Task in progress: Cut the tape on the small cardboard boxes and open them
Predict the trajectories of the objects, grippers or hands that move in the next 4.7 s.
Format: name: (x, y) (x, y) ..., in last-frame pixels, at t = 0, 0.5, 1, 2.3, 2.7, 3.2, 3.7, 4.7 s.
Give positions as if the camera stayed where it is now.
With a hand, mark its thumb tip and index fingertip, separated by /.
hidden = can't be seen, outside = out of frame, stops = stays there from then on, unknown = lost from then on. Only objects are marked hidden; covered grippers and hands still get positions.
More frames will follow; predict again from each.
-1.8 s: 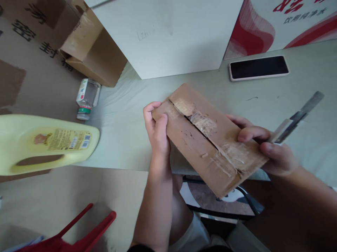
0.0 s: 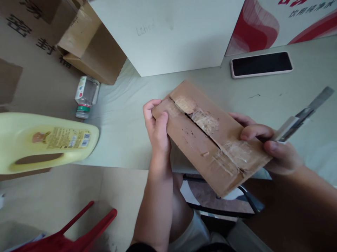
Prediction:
white utility knife: (293, 124) (293, 124) (292, 124) (288, 126) stops

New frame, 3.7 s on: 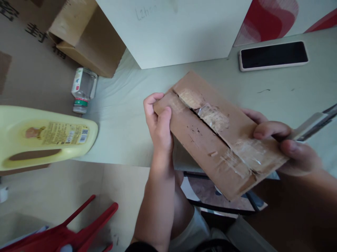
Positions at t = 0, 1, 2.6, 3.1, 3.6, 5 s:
small taped cardboard box: (215, 134) (215, 134) (226, 112) (230, 116) (242, 112) (256, 88)
white utility knife: (314, 124) (315, 124) (335, 105) outside outside (336, 95)
right hand: (283, 143)/(259, 140) (281, 144)/(259, 140) (272, 125)/(249, 124) (308, 122)/(276, 117) (297, 113)/(281, 117) (294, 100)/(277, 104)

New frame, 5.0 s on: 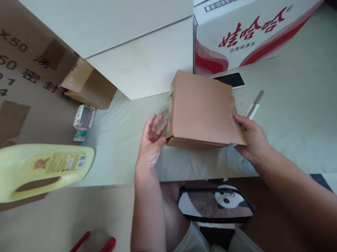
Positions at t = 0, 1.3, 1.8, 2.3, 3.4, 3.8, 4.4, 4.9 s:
small taped cardboard box: (203, 112) (200, 112) (200, 113) (194, 109) (174, 99) stops
white utility knife: (253, 111) (243, 112) (243, 111) (242, 116) (200, 142) (205, 140) (203, 145) (205, 149)
left hand: (167, 138)/(156, 116) (173, 134)/(168, 121) (175, 132)/(176, 123) (164, 126)/(161, 121) (171, 138)/(165, 130) (173, 137)/(163, 129) (174, 137)/(167, 130) (174, 137)/(170, 130)
right hand: (231, 116)/(226, 119) (224, 116)/(222, 118) (225, 116)/(223, 117) (223, 116)/(226, 123) (199, 148)/(198, 154) (200, 145)/(195, 149) (199, 143)/(197, 154) (198, 144)/(197, 156)

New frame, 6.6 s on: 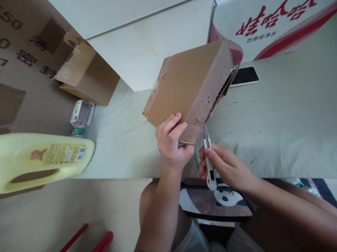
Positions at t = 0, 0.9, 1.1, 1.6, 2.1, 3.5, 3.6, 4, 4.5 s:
right hand: (198, 149)/(202, 160) (197, 152)/(201, 164) (194, 156)/(199, 169) (201, 149)/(202, 162) (200, 150)/(202, 164) (199, 149)/(201, 163) (199, 149)/(201, 162) (199, 149)/(201, 163) (197, 150)/(200, 165)

